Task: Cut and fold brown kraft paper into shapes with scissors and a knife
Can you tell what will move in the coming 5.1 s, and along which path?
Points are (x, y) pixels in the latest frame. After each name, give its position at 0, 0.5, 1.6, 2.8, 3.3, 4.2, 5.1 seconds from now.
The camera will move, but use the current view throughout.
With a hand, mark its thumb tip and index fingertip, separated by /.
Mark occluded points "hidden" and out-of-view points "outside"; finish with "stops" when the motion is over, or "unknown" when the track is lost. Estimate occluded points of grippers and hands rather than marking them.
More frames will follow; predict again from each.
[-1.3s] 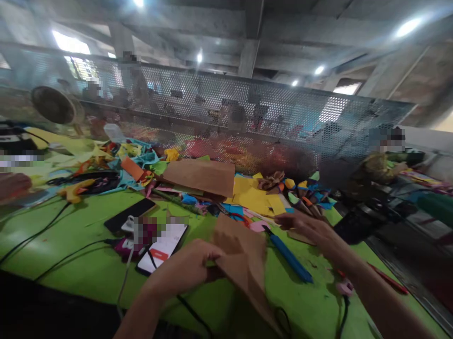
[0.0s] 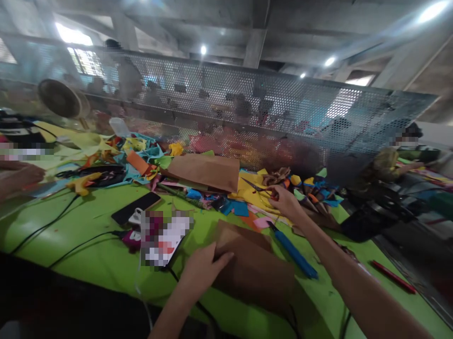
folded brown kraft paper sheet: (253, 266) (249, 260) (248, 252) (248, 226) (255, 238) (260, 243) (242, 254)
left hand: (229, 253)/(222, 255) (224, 242)/(220, 249) (222, 248)/(218, 227) (239, 232)/(237, 225) (244, 236)/(239, 232) (248, 240)/(244, 234) (228, 263)/(242, 251)
right hand: (271, 200)/(266, 191) (274, 210)/(266, 204) (264, 245)/(258, 228) (270, 230)/(266, 221) (271, 229)/(274, 231) (282, 226)/(278, 225) (272, 263)/(259, 266)

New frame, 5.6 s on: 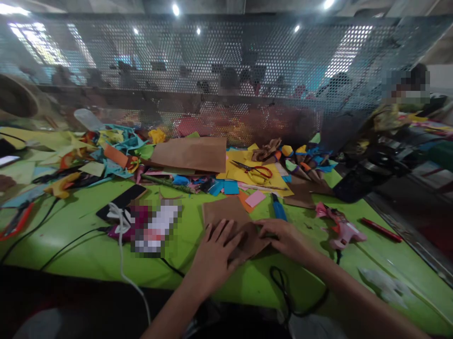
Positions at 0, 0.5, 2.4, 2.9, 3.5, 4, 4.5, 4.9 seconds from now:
folded brown kraft paper sheet: (236, 229) (234, 230) hidden (235, 233) (233, 229) (230, 235) stops
right hand: (271, 238)/(260, 240) (258, 236)/(243, 225) (183, 225)/(172, 223) (233, 198)/(231, 194) (231, 196)/(232, 188) (234, 194)/(238, 186) (239, 196)/(243, 184) (243, 194)/(248, 179)

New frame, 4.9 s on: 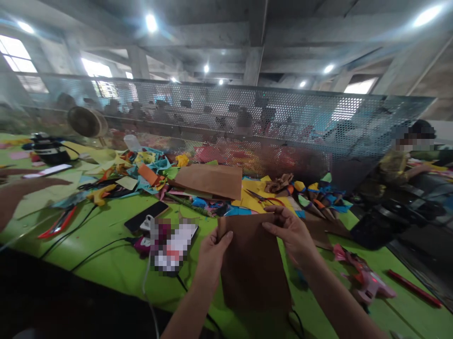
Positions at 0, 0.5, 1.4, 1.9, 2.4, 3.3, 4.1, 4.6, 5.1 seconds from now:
folded brown kraft paper sheet: (253, 262) (263, 253) (256, 233) (255, 239) (247, 263) (247, 260) (248, 261) (250, 262) (247, 254)
left hand: (234, 231)/(233, 224) (236, 225)/(230, 210) (233, 219)/(234, 216) (232, 223)/(234, 220) (216, 249)/(218, 242) (244, 280)/(245, 250) (246, 281)/(245, 250) (245, 281)/(245, 246) (227, 230)/(224, 222)
right hand: (264, 223)/(267, 210) (267, 218)/(268, 203) (278, 213)/(275, 209) (276, 218)/(273, 214) (264, 245)/(263, 240) (258, 304)/(243, 272) (285, 284)/(274, 267) (265, 239)/(269, 242) (271, 234)/(278, 239)

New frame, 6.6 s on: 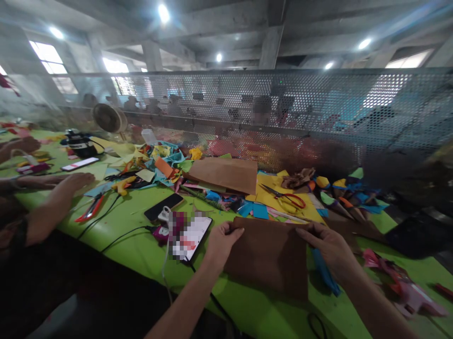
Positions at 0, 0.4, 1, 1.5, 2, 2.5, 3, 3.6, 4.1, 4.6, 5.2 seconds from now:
folded brown kraft paper sheet: (268, 254) (267, 255) (263, 257) (265, 258) (265, 258) (272, 238) (263, 210) (249, 193) (250, 193) (257, 198) (259, 200)
yellow and red handled scissors: (285, 197) (285, 197) (285, 197) (285, 197) (285, 197) (285, 197) (285, 197) (284, 200) (310, 196) (298, 207) (305, 211)
left hand: (244, 229)/(243, 228) (245, 228)/(243, 227) (239, 239)/(235, 217) (264, 281)/(266, 253) unknown
right hand: (296, 227)/(304, 237) (296, 228)/(300, 235) (282, 231)/(285, 237) (286, 244)/(277, 229) (293, 251)/(289, 237) (293, 229)/(295, 229) (293, 220)/(298, 230) (281, 200)/(282, 196) (302, 199)/(298, 191) (282, 205)/(292, 197) (289, 206)/(296, 201)

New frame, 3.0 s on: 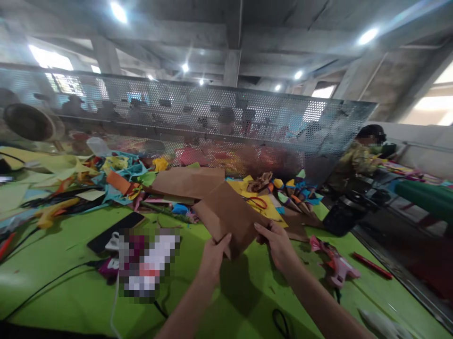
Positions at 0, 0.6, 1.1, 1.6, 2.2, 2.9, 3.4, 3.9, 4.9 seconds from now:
folded brown kraft paper sheet: (229, 218) (217, 201) (217, 202) (224, 206) (226, 208) (216, 202) stops
yellow and red handled scissors: (256, 201) (250, 204) (268, 198) (258, 210) (263, 213) (271, 231) (264, 232) stops
left hand: (233, 234)/(232, 234) (219, 217)/(218, 216) (219, 214)/(218, 213) (224, 218)/(222, 217) (225, 218)/(223, 218) (218, 215)/(216, 214) stops
right hand: (255, 223)/(260, 232) (247, 204)/(248, 200) (263, 201)/(259, 195) (245, 211)/(254, 201) (251, 210)/(257, 204) (263, 232)/(259, 227) (254, 234)/(252, 233) stops

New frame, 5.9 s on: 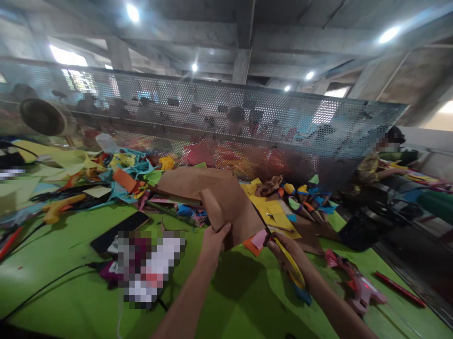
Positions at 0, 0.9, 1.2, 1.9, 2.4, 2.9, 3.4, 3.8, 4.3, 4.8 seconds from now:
folded brown kraft paper sheet: (232, 211) (237, 214) (238, 215) (240, 217) (240, 217) (242, 219) (237, 216) (232, 213) (239, 223) (244, 223)
yellow and red handled scissors: (277, 242) (278, 239) (276, 238) (277, 236) (278, 235) (279, 235) (276, 228) (273, 223) (284, 224) (291, 226)
right hand: (264, 241)/(262, 243) (265, 236)/(263, 238) (263, 236)/(266, 242) (264, 238)/(266, 238) (268, 231)/(271, 241) (269, 230)/(275, 244) unknown

